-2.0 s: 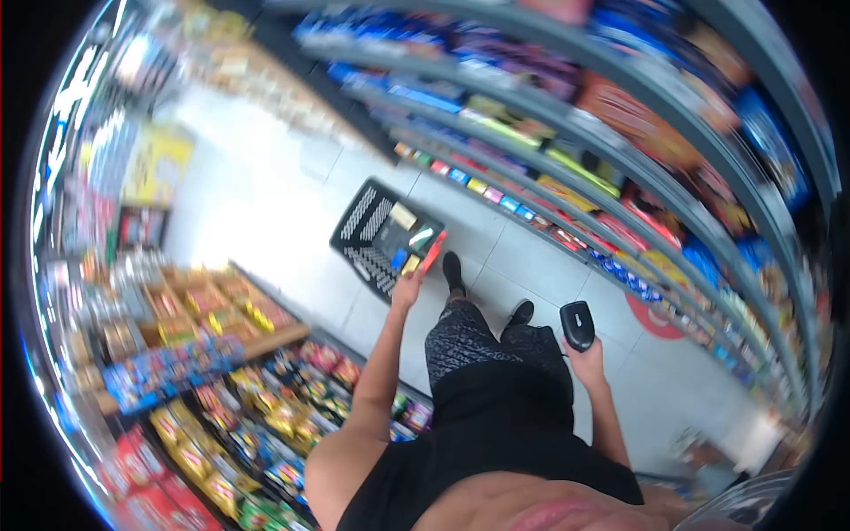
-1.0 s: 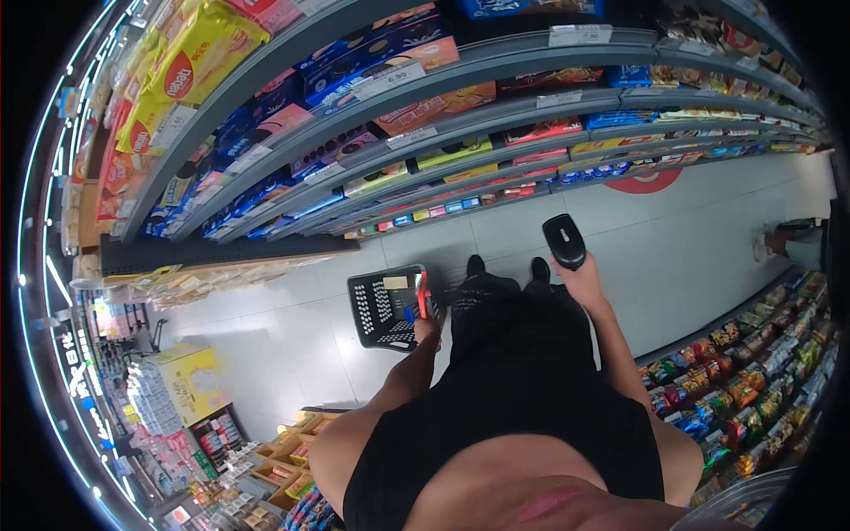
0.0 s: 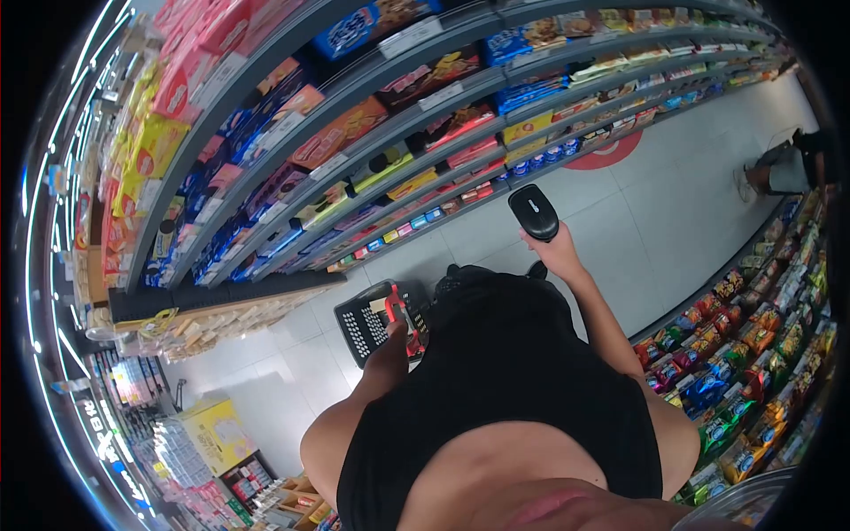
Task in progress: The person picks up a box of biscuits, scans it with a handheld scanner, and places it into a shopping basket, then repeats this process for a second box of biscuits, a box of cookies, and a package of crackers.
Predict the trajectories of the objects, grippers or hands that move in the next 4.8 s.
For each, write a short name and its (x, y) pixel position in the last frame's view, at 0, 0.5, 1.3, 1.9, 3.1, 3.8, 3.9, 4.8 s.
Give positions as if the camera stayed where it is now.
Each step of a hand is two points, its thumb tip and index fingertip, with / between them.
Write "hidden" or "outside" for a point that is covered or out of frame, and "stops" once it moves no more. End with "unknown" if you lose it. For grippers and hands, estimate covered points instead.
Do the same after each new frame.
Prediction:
black shopping basket with red handle: (376, 323) (412, 293) (491, 234) (524, 223) (606, 211) (606, 191) (607, 186) (624, 182)
black handheld barcode scanner: (534, 212) (644, 235) (698, 168) (709, 119) (751, 133) (740, 87) (732, 79) (724, 62)
left hand: (395, 335)/(395, 340) (424, 303)/(421, 309) (502, 238)/(498, 246) (548, 227)/(545, 236) (638, 195)/(630, 206) (630, 180)/(627, 191) (631, 176)/(628, 187) (645, 158)/(634, 170)
right hand: (521, 234)/(528, 232) (630, 248)/(630, 250) (688, 169)/(689, 172) (701, 123)/(702, 125) (749, 142)/(748, 143) (737, 91)/(738, 94) (731, 83)/(731, 85) (730, 70)/(725, 67)

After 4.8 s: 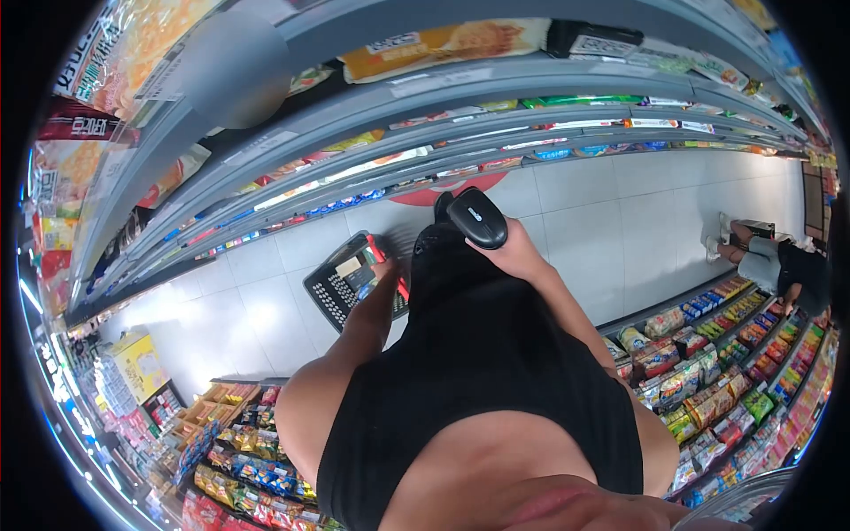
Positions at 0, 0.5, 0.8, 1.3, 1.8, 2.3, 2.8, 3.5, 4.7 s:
black shopping basket with red handle: (351, 281) (379, 284) (394, 288) (385, 290) (340, 299) (324, 282) (340, 281) (348, 279) (348, 279)
black handheld barcode scanner: (475, 218) (563, 245) (585, 254) (566, 245) (493, 226) (434, 203) (443, 195) (495, 188) (490, 176)
left hand: (392, 258)/(380, 265) (404, 275)/(401, 280) (425, 292)/(418, 283) (421, 288)/(412, 280) (397, 293)/(383, 278) (387, 279)/(388, 288) (393, 272)/(394, 259) (412, 303)/(410, 291) (401, 281)/(409, 287)
right hand: (469, 243)/(474, 228) (556, 268)/(557, 260) (575, 276)/(576, 272) (557, 266)/(560, 266) (484, 248)/(487, 249) (423, 229)/(429, 226) (433, 222)/(439, 218) (486, 213)/(491, 211) (481, 199)/(480, 197)

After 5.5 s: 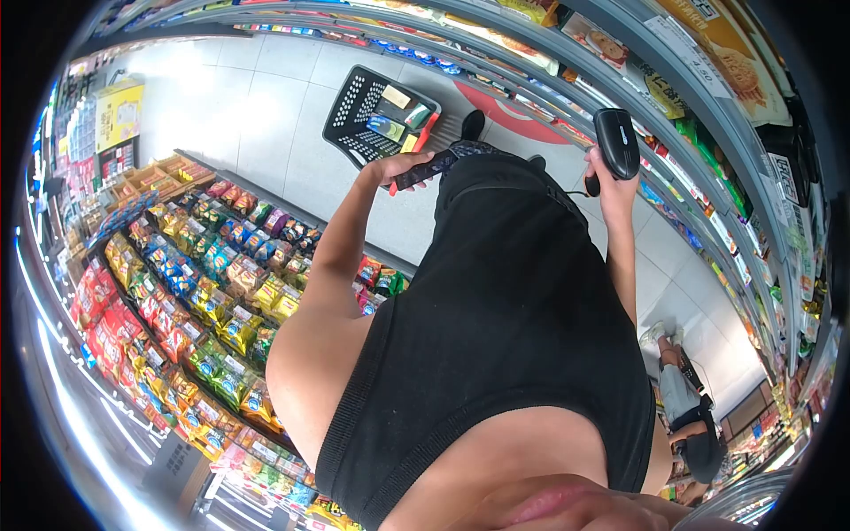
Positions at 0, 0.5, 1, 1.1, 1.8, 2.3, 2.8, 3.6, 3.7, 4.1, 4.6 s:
black handheld barcode scanner: (616, 143) (609, 140) (603, 133) (602, 133) (629, 156) (635, 170) (620, 175) (553, 208) (523, 212) (447, 215) (388, 210)
yellow and white biscuit pack: (521, 50) (521, 50) (521, 50) (521, 50) (521, 50) (508, 59) (502, 96) (443, 146) (432, 145) (383, 147) (341, 154)
left hand: (433, 153)/(434, 169) (453, 156)/(447, 155) (454, 156)/(456, 142) (457, 150)/(453, 139) (517, 38)/(511, 54) (504, 59)/(503, 61) (506, 117)/(496, 87) (431, 133)/(490, 132) (423, 131)/(474, 138) (377, 128)/(403, 142) (338, 135)/(354, 147)
right hand: (591, 153)/(593, 147) (585, 150)/(585, 145) (577, 144)/(579, 141) (577, 143)/(579, 141) (604, 162)/(606, 159) (611, 174)/(610, 173) (598, 185)/(599, 183) (539, 237)/(545, 223) (510, 242)/(518, 224) (438, 243)/(447, 228) (382, 236)/(391, 219)

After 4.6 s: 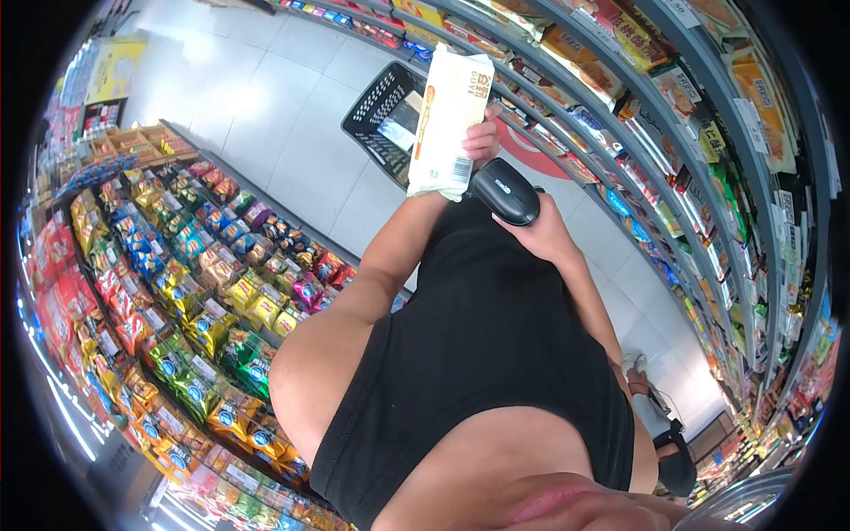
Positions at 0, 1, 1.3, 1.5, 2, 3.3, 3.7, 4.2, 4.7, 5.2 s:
black handheld barcode scanner: (506, 191) (584, 258) (633, 287) (652, 298) (671, 321) (600, 215) (542, 172) (525, 154) (553, 172) (623, 215)
yellow and white biscuit pack: (449, 123) (553, 204) (641, 258) (676, 290) (702, 319) (484, 143) (412, 120) (414, 140) (475, 92) (620, 96)
left hand: (465, 100)/(484, 117) (537, 152)/(556, 168) (610, 194)/(626, 210) (649, 225)/(660, 240) (673, 246)/(683, 261) (452, 140)/(472, 126) (414, 129)/(419, 125) (409, 148)/(420, 149) (468, 117)/(476, 117) (599, 105)/(593, 101)
right hand: (495, 218)/(502, 202) (577, 284)/(580, 266) (623, 312)/(622, 298) (642, 320)/(642, 306) (662, 338)/(661, 330) (588, 233)/(589, 233) (529, 191)/(533, 193) (509, 174)/(514, 174) (536, 193)/(542, 187) (604, 226)/(605, 226)

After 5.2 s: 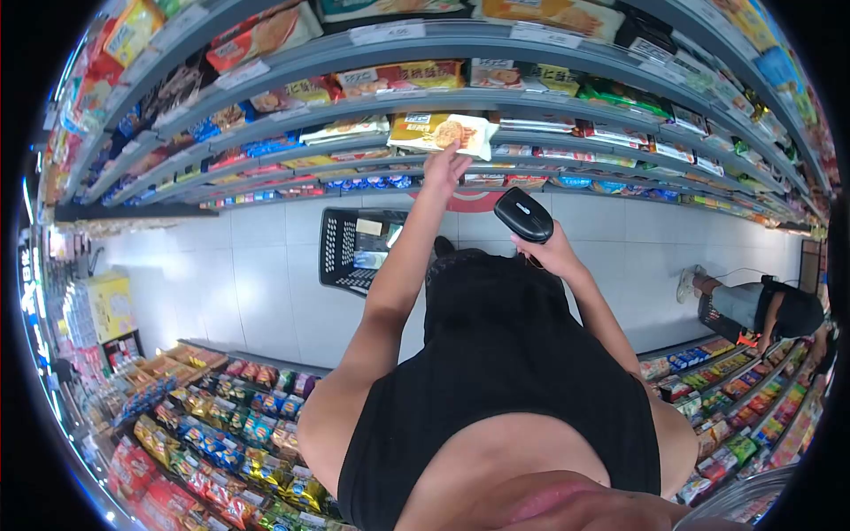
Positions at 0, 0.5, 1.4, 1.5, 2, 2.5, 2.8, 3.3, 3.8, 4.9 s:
black handheld barcode scanner: (523, 215) (590, 228) (629, 174) (630, 175) (606, 178) (610, 185) (646, 183) (646, 156) (595, 166) (571, 192)
green biscuit pack: (525, 77) (525, 77) (525, 77) (525, 77) (537, 81) (541, 84) (570, 128) (556, 193) (534, 206) (512, 194)
left hand: (457, 142)/(455, 141) (468, 157)/(465, 161) (531, 137)/(522, 115) (537, 108)/(530, 82) (523, 85)/(507, 64) (514, 89)/(513, 62) (543, 139)/(541, 112) (545, 195)/(537, 180) (532, 176)/(544, 197) (520, 174)/(535, 201)
right hand: (512, 239)/(518, 236) (582, 251)/(582, 249) (627, 193)/(624, 183) (629, 194)/(627, 183) (602, 200)/(600, 187) (599, 204)/(598, 195) (625, 186)/(632, 158) (631, 165)/(621, 142) (580, 189)/(577, 161) (569, 221)/(553, 206)

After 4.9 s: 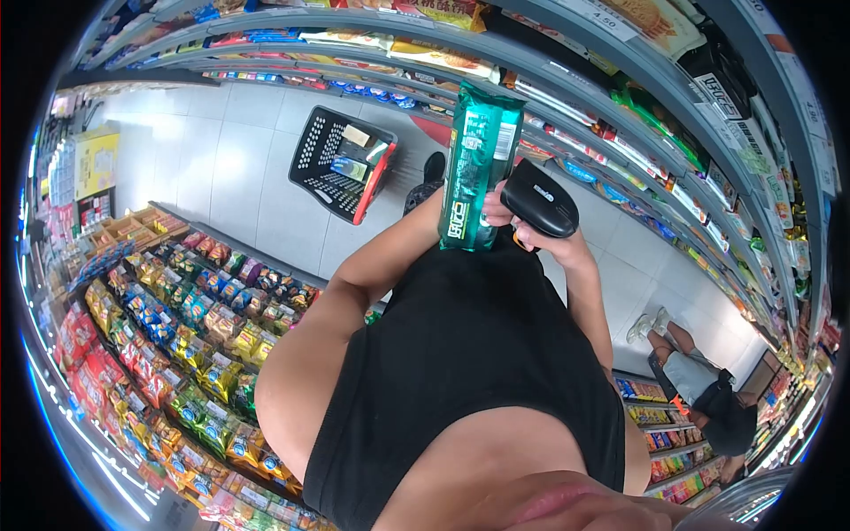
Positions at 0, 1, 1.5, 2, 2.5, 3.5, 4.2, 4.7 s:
black handheld barcode scanner: (538, 199) (589, 169) (610, 163) (620, 162) (602, 170) (603, 202) (612, 220) (610, 233)
green biscuit pack: (478, 169) (504, 147) (526, 126) (546, 122) (532, 134) (511, 138) (578, 77) (582, 62)
left hand: (494, 152)/(495, 188) (529, 137)/(515, 173) (555, 118)/(538, 157) (566, 117)/(552, 154) (551, 124)/(542, 163) (514, 146)/(510, 129) (529, 78)/(577, 60) (555, 50)/(568, 31)
right hand: (519, 231)/(511, 204) (567, 190)/(557, 168) (586, 183)/(580, 160) (596, 182)/(594, 149) (582, 192)/(575, 165) (579, 215)/(582, 201) (589, 232)/(593, 217) (588, 245)/(591, 228)

